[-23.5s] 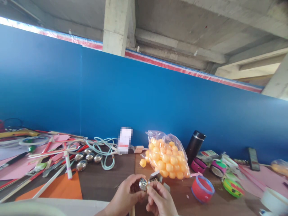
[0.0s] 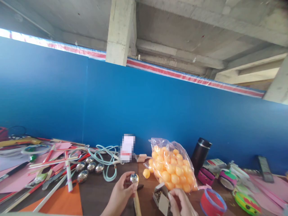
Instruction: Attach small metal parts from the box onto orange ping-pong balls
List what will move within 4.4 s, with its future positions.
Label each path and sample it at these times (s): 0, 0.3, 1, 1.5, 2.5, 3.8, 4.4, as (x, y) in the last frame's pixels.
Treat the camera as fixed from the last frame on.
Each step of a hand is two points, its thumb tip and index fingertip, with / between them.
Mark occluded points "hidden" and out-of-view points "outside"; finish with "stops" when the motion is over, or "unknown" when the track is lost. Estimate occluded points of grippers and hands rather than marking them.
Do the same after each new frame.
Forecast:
orange ping-pong ball covered with metal tacks: (134, 179) (144, 190) (144, 193) (148, 200) (148, 204) (148, 207) (147, 208)
left hand: (138, 181)/(135, 174) (148, 195)/(145, 184) (148, 197)/(145, 187) (151, 211)/(150, 193) outside/(151, 199) outside/(152, 202) outside/(152, 203)

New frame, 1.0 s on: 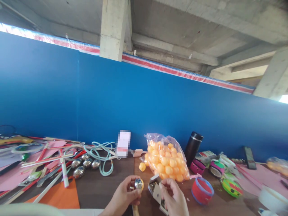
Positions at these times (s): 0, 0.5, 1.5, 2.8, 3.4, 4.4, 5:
orange ping-pong ball covered with metal tacks: (139, 184) (143, 190) (143, 193) (143, 196) (142, 197) (141, 198) (141, 200)
left hand: (143, 188)/(140, 179) (146, 199)/(145, 184) (142, 206)/(146, 189) (141, 210)/(146, 192) (143, 210)/(147, 192) (142, 211)/(147, 198) (142, 211)/(147, 202)
right hand: (160, 182)/(162, 185) (150, 188)/(151, 192) (148, 192)/(149, 199) (146, 195)/(149, 200) (144, 195)/(147, 201) (146, 196)/(147, 202) (144, 197)/(147, 204)

